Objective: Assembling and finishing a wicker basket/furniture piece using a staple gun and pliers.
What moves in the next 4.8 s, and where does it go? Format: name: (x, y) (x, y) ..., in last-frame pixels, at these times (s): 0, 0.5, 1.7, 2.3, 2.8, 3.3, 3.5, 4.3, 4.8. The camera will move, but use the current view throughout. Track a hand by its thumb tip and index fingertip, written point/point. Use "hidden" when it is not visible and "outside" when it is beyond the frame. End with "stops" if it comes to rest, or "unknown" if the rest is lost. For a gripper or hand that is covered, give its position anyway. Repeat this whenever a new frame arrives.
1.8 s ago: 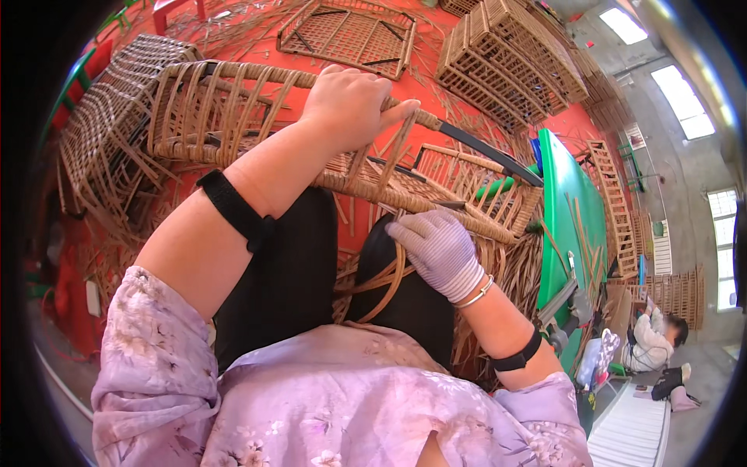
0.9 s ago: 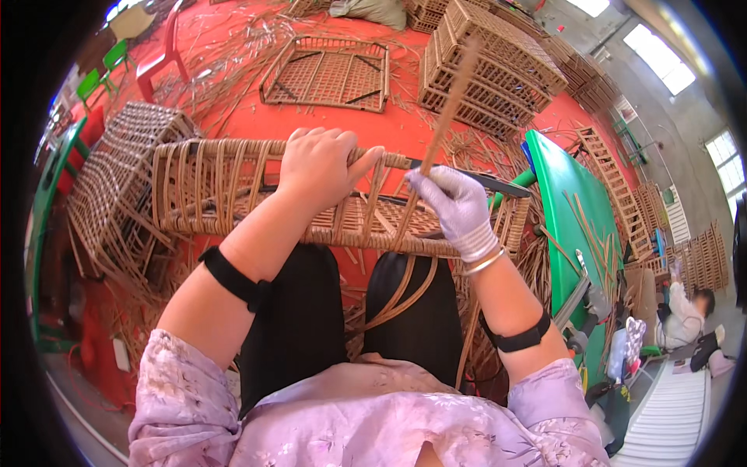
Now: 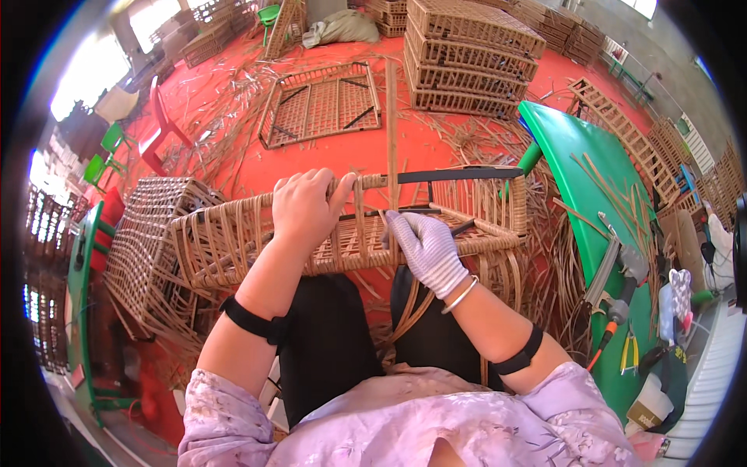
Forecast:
tan wicker strip: (392, 175) (383, 178) (390, 207) (388, 205) (389, 205) (393, 178) (398, 178) (390, 204) (389, 204)
left hand: (350, 179)/(325, 195) (374, 178)/(376, 162) (391, 210)/(376, 213) (383, 195)/(374, 206) (384, 195)/(376, 203) (386, 193)/(375, 172) (392, 190)/(388, 162) (399, 180)/(394, 180) (401, 179)/(392, 190)
right hand: (390, 214)/(390, 236) (383, 209)/(385, 239) (393, 195)/(387, 209) (393, 207)/(396, 225) (395, 214)/(400, 229) (390, 157)/(410, 153) (388, 157)/(408, 156) (417, 207)/(422, 205) (423, 206)/(400, 191)

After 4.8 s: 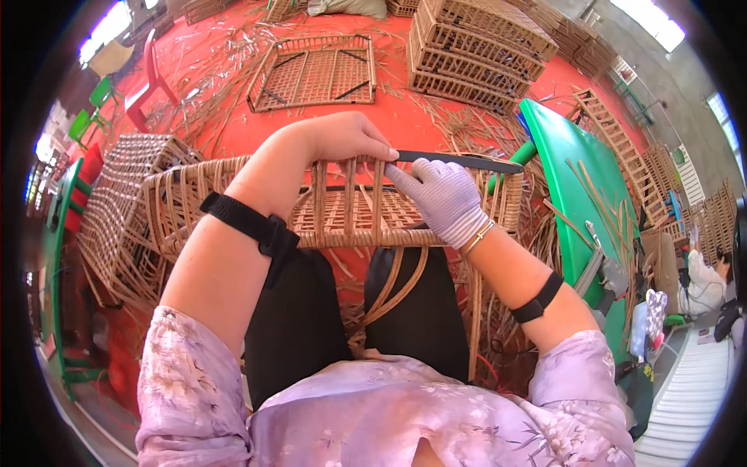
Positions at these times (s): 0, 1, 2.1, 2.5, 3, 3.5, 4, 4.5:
tan wicker strip: (378, 181) (382, 167) (380, 174) (394, 159) (387, 160) (400, 138) (418, 159) (399, 171)
left hand: (396, 156)/(384, 166) (393, 147)/(372, 164) (402, 160)/(396, 162) (401, 163)/(404, 141) (391, 161)/(394, 139) (389, 163)/(373, 167) (378, 185)/(362, 179) (379, 170)/(368, 176)
right hand: (414, 187)/(392, 169) (386, 134)/(403, 144) (411, 191)/(420, 176) (409, 178)/(421, 170) (413, 170)/(400, 167) (401, 157)/(400, 155) (406, 176)/(391, 185) (396, 207)/(388, 213)

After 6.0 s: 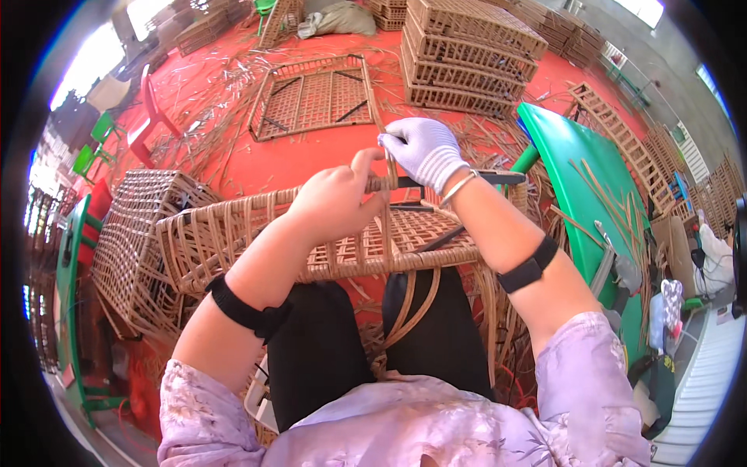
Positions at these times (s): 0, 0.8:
tan wicker strip: (390, 169) (390, 202)
left hand: (382, 195)/(374, 161) (397, 186)/(389, 189)
right hand: (382, 138)/(392, 144) (417, 200)/(407, 190)

